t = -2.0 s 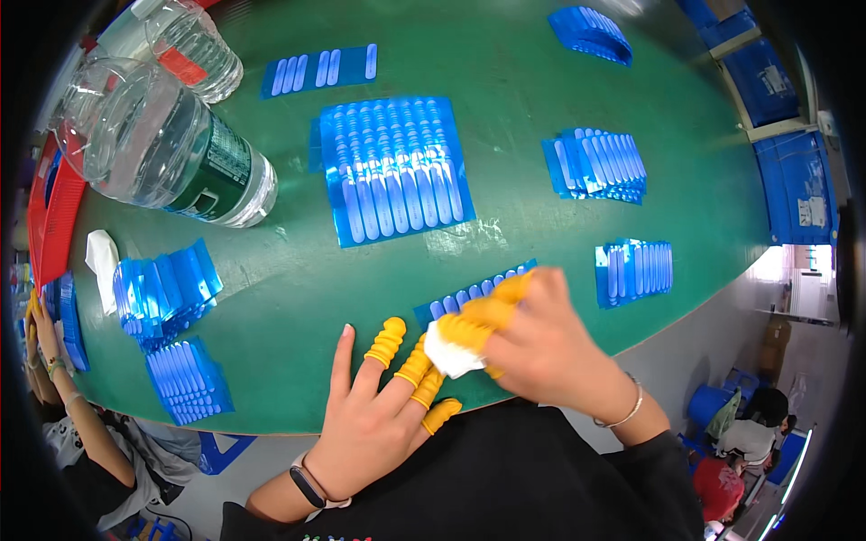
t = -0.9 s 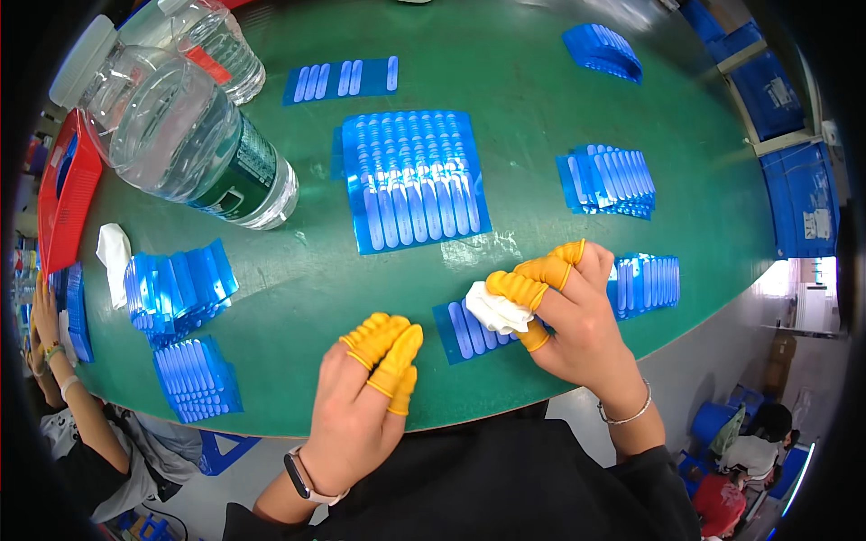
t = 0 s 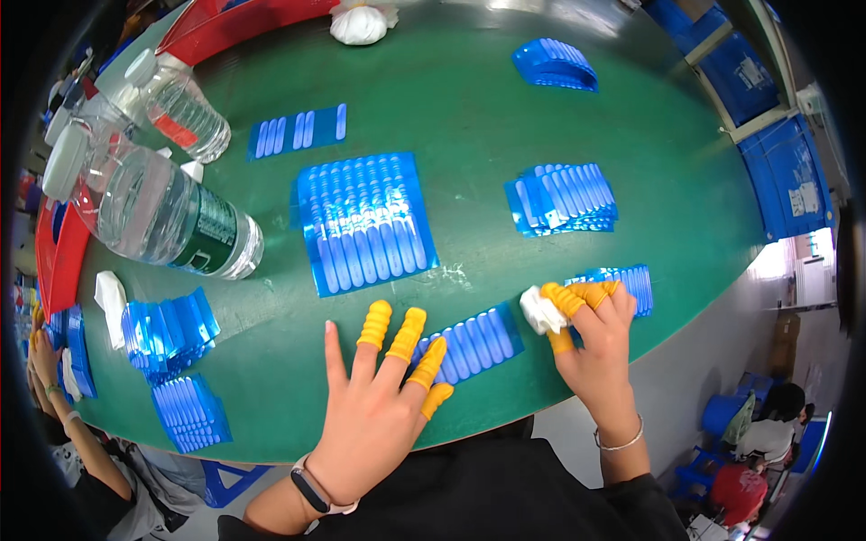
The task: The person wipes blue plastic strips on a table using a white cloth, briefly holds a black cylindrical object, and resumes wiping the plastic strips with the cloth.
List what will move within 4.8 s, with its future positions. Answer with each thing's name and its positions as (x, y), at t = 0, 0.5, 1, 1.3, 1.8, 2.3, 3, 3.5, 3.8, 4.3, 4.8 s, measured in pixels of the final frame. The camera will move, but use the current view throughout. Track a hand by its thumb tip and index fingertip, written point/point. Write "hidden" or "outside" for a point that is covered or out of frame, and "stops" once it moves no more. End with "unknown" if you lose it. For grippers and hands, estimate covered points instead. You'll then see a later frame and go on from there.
white cloth: (541, 311) (501, 485) (479, 492) (466, 460) (620, 188) (605, 188) (579, 319) (519, 325) (441, 330) (446, 345) (478, 365)
blue plastic strip: (468, 346) (437, 412) (432, 431) (434, 419) (577, 197) (560, 189) (569, 188) stops
blue plastic strip: (374, 256) (374, 256) (374, 256) (374, 256) (374, 256) (387, 266) (433, 303) (445, 324) (448, 353) (442, 346) (452, 338)
left hand: (438, 394)/(436, 350) (403, 454)/(408, 415) (389, 460)/(410, 444) (392, 453)/(417, 440) (382, 349)/(376, 296) (391, 344)/(379, 292) (420, 368)/(427, 324) (430, 405)/(426, 353) (452, 435)/(440, 384) (463, 438)/(448, 396) (465, 434)/(445, 380)
right hand: (543, 336)/(541, 307) (498, 486)/(489, 467) (475, 495)/(469, 468) (469, 464)/(465, 438) (613, 200)/(614, 178) (604, 196)/(602, 180) (562, 331)/(578, 299) (510, 338)/(521, 303) (471, 339)/(450, 310) (474, 346)/(450, 319) (502, 360)/(484, 331)

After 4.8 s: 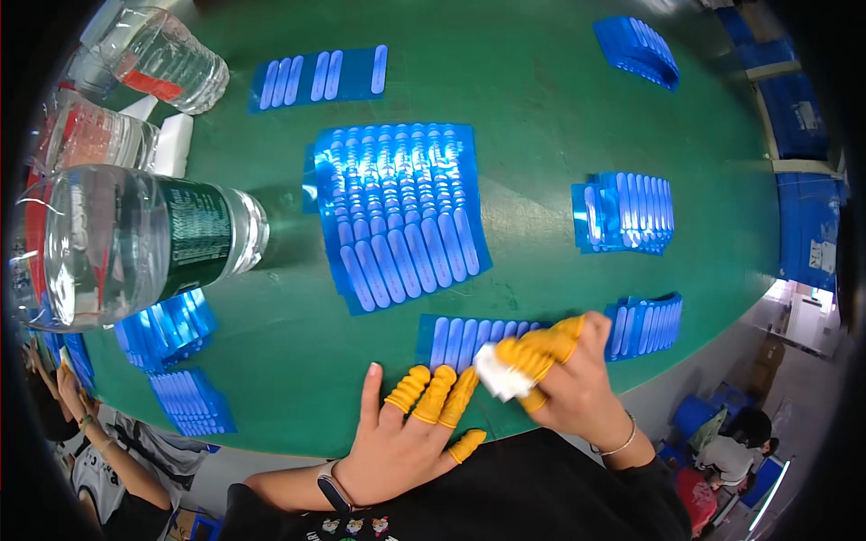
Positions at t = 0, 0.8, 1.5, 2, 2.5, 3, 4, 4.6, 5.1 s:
white cloth: (502, 375) (533, 316) (575, 396) (617, 432) (568, 408) (671, 242) (518, 364) hidden hidden
blue plastic strip: (479, 341) (470, 331) (503, 377) (490, 367) (500, 364) (657, 206) (640, 214) hidden hidden
blue plastic strip: (411, 260) (411, 260) (411, 260) (411, 260) (411, 260) (411, 260) (480, 323) hidden hidden
left hand: (474, 433)/(465, 382) (478, 430)/(477, 385) (483, 456)/(492, 413) (464, 433)/(473, 389) (465, 426)/(474, 382) (442, 394)/(442, 328) (450, 400)/(473, 363) (495, 388)/(501, 367) (493, 381)/(504, 356)
right hand: (526, 370)/(517, 344) (547, 340)/(529, 314) (552, 398)/(556, 356) (622, 447)/(600, 409) (571, 424)/(547, 384) (669, 257)/(672, 232) (537, 370)/(534, 341) (527, 338)/(519, 310) (530, 316)/(525, 283)

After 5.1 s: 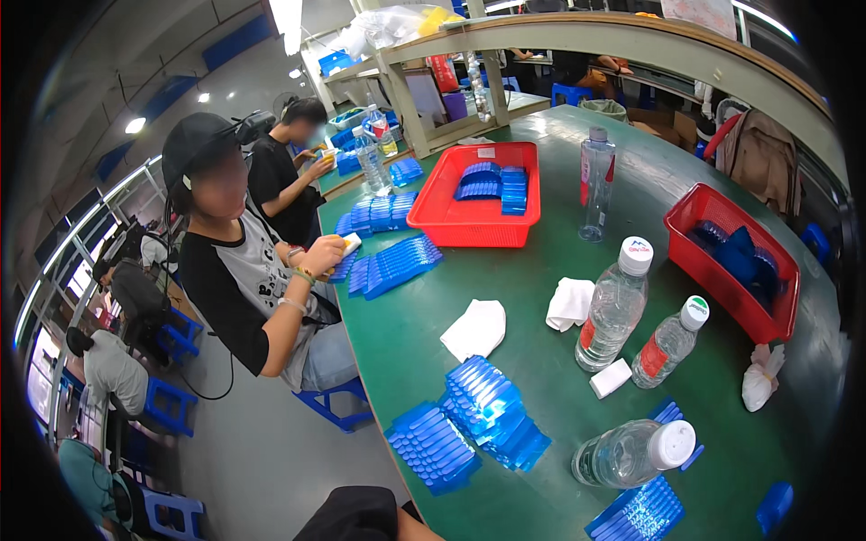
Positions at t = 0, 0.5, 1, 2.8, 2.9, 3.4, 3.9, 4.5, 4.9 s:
black cylindrical object: hidden hidden hidden hidden hidden (548, 13) outside outside (356, 222)
left hand: outside outside outside outside outside outside (592, 40)/(583, 14) (547, 6)/outside (362, 249)/(355, 234)

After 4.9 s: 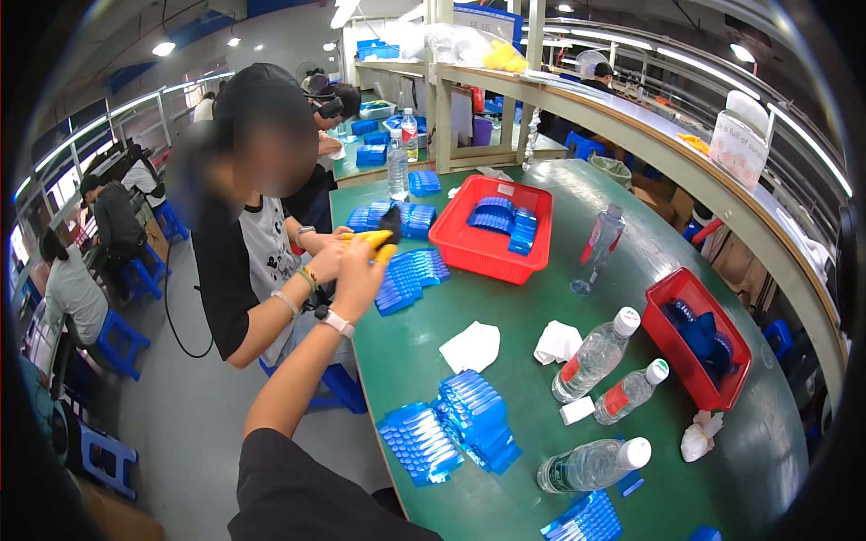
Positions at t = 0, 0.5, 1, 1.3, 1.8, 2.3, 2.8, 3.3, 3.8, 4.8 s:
black cylindrical object: (390, 226) (362, 248) (351, 238) (338, 237) (344, 248) (360, 218) (328, 198) (486, 95) (637, 99) hidden
left hand: (389, 251)/(386, 236) (366, 262)/(355, 253) (354, 258)/(343, 254) (342, 260)/(331, 253) (321, 259)/(316, 247) (323, 224)/(330, 220) (288, 211)/(303, 208) (461, 109)/(459, 97) (618, 131)/(594, 80) outside
right hand: outside outside outside outside outside outside/(548, 536) (435, 462)/(438, 425) (505, 514)/(522, 494) outside/(558, 535) outside

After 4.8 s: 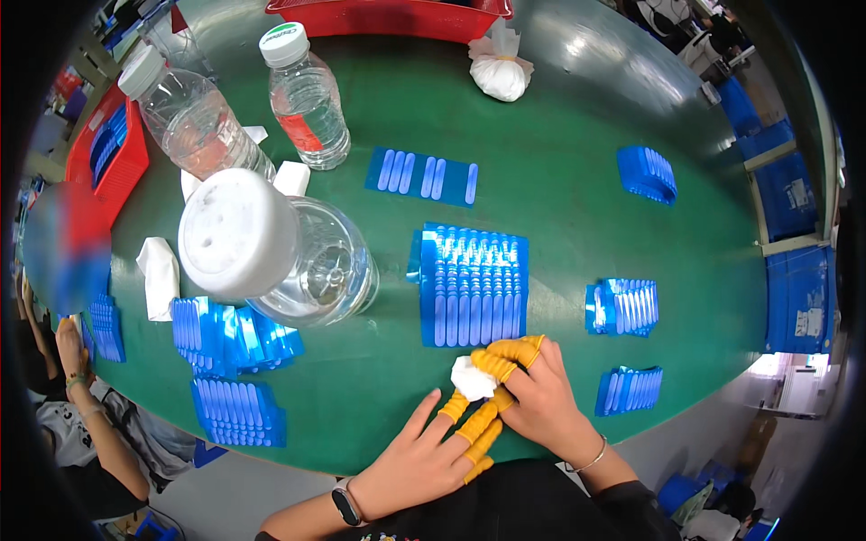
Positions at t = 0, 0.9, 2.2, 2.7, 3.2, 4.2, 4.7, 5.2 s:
white cloth: (472, 379) (549, 378) (511, 431) (577, 358) (581, 409) (662, 310) (518, 399) (494, 403)
blue plastic strip: hidden (512, 401) (524, 385) (518, 390) (513, 392) (638, 297) stops
blue plastic strip: (474, 319) (474, 319) (474, 319) (474, 319) (474, 319) (477, 315) (463, 375) (470, 387)
left hand: (473, 464)/(481, 438) (474, 458)/(486, 433) (467, 459)/(478, 435) (469, 456)/(484, 430) (466, 456)/(478, 433) (490, 413)/(495, 374) (471, 438)/(476, 404) (480, 441)/(486, 413)
right hand: (489, 388)/(495, 354) (538, 404)/(540, 379) (535, 420)/(533, 400) (570, 379)/(573, 352) (578, 406)/(582, 385) (655, 320)/(663, 299) (534, 403)/(536, 381) (525, 391)/(518, 378)

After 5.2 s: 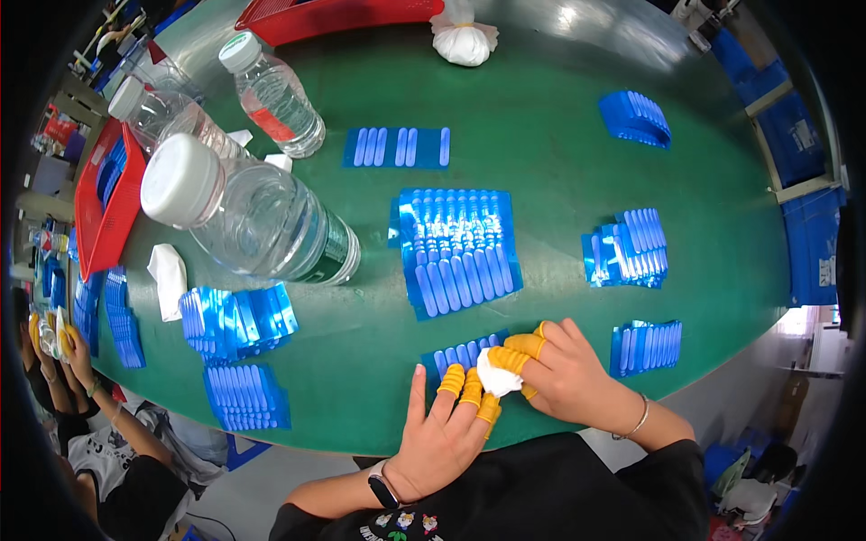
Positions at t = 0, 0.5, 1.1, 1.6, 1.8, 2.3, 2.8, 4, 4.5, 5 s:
white cloth: (497, 373) (535, 332) (496, 368) (497, 333) (507, 327) (477, 391) (499, 394) (611, 374) (603, 381) (658, 302)
blue plastic strip: (468, 358) (481, 359) (484, 351) (483, 355) (483, 352) (481, 351) (493, 352) (491, 369) (492, 374) (620, 273)
left hand: (487, 416)/(490, 385) (494, 420)/(503, 389) (499, 420)/(499, 391) (498, 423)/(490, 408) (497, 430)/(491, 400) (446, 398)/(444, 364) (449, 395)/(443, 361) (462, 407)/(450, 369) (459, 408)/(452, 369) (444, 390)/(427, 337)
right hand: (530, 359)/(517, 345) (554, 341)/(538, 324) (522, 359)/(498, 343) (519, 354)/(492, 339) (528, 345)/(498, 327) (504, 385)/(479, 376) (528, 384)/(507, 372) (552, 375)/(559, 370) (564, 386)/(571, 374) (647, 322)/(645, 286)

